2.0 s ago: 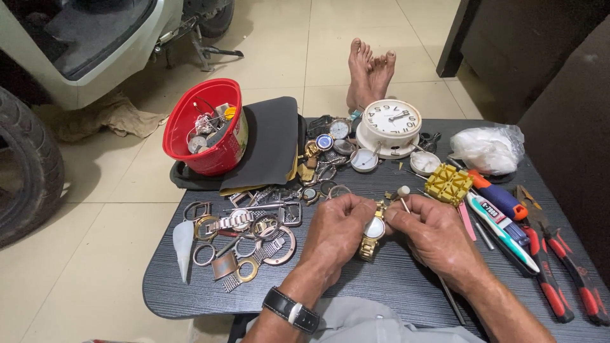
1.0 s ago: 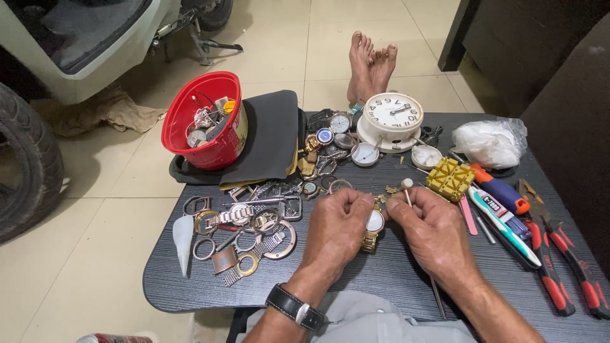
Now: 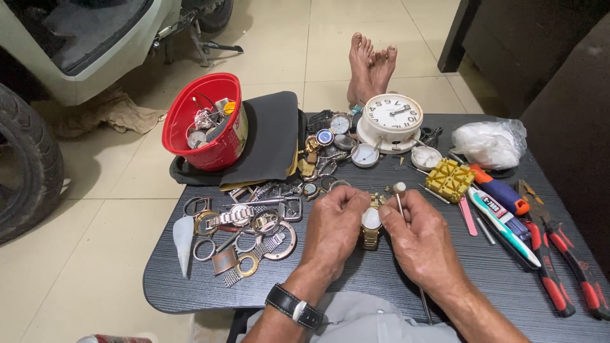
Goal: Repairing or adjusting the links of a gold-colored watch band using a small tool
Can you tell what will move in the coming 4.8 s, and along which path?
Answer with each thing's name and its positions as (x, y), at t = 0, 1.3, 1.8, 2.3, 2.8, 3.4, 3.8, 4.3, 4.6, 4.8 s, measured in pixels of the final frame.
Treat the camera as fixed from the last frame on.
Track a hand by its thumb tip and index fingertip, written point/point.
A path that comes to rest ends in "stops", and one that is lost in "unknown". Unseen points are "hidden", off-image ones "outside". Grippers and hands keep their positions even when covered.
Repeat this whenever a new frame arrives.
left hand: (366, 199)/(372, 206) (369, 202)/(372, 210) (369, 202)/(374, 212) (369, 204)/(372, 214) (370, 205)/(373, 212) (370, 205)/(373, 215) (371, 206)/(374, 218) (377, 211)/(377, 219) (372, 206)/(372, 218) (371, 205)/(373, 216)

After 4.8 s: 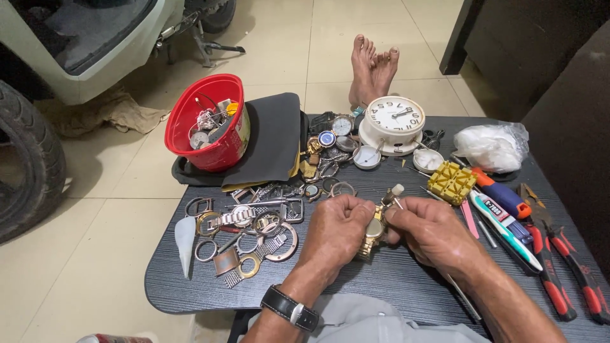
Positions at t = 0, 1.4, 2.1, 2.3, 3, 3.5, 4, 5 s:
small watchmaker's hammer with white tip: (398, 204) (397, 204) (399, 204) (400, 204) (401, 204) (410, 201) stops
right hand: (390, 217)/(386, 224) (383, 213)/(382, 225) (388, 215)/(384, 224) (388, 216)/(386, 225) (390, 214)/(387, 224) (391, 210)/(387, 210) (391, 210)/(390, 208) (386, 217)/(386, 211)

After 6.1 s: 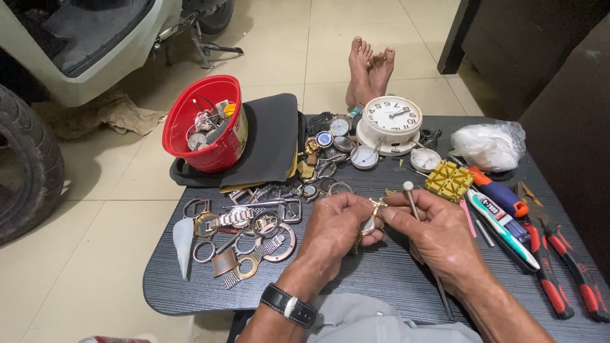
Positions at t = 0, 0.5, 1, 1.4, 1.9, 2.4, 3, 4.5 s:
left hand: (373, 205)/(377, 214) (373, 208)/(377, 217) (376, 213)/(377, 220) (374, 209)/(376, 215) (375, 210)/(377, 216) (374, 210)/(376, 219) (378, 218)/(380, 219) (371, 205)/(381, 215)
right hand: (389, 217)/(387, 202) (386, 218)/(390, 208) (388, 219)/(392, 209) (388, 221)/(392, 205) (388, 218)/(394, 207) (388, 220)/(393, 208) (391, 215)/(393, 206) (399, 206)/(393, 199)

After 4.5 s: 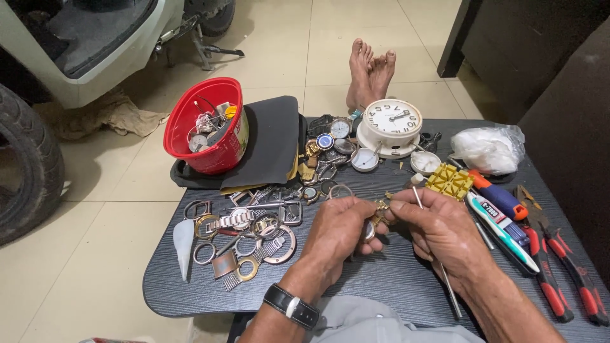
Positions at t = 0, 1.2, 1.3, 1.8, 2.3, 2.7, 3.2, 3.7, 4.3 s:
gold wristwatch with metal link band: (370, 228) (366, 220) (366, 220) (375, 231) (383, 214) (385, 209) (379, 214) stops
small watchmaker's hammer with white tip: (417, 197) (404, 205) (403, 204) (401, 205) (408, 200) (413, 198) (406, 202) stops
left hand: (372, 206)/(382, 216) (362, 196)/(370, 205) (363, 196)/(371, 205) (362, 204)/(370, 207) (360, 193)/(365, 197) (370, 200)/(375, 203) (373, 200)/(376, 200) (372, 203)/(379, 201) (368, 203)/(381, 203)
right hand: (399, 208)/(393, 201) (378, 218)/(373, 214) (379, 217)/(373, 216) (390, 219)/(385, 228) (391, 206)/(386, 207) (395, 203)/(389, 203) (388, 212)/(384, 213) (390, 213)/(384, 217) (391, 215)/(386, 219)

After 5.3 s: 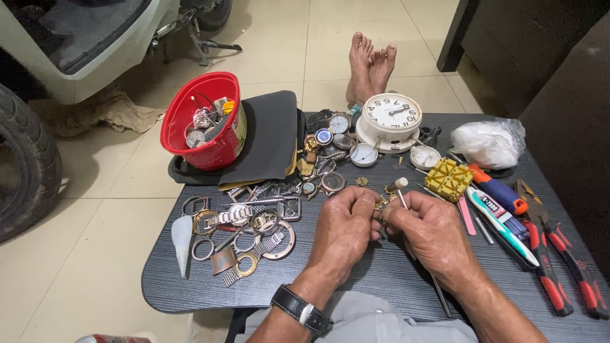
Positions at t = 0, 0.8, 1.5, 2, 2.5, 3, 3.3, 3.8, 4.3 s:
small watchmaker's hammer with white tip: (402, 199) (403, 200) (403, 201) (403, 200) (401, 202) (400, 203) (398, 202) (415, 208) (424, 211)
left hand: (372, 201)/(383, 203) (371, 199)/(383, 203) (372, 198)/(383, 201) (374, 200)/(383, 202) (375, 203)/(381, 202) (367, 202)/(366, 188) (364, 202)/(362, 186) (356, 195)/(361, 191) (359, 196)/(363, 194)
right hand: (391, 214)/(385, 221) (391, 212)/(386, 219) (389, 211)/(389, 223) (390, 213)/(389, 224) (391, 220)/(386, 224) (384, 217)/(384, 223) (384, 216)/(382, 218) (402, 227)/(408, 237) (416, 231)/(417, 229)

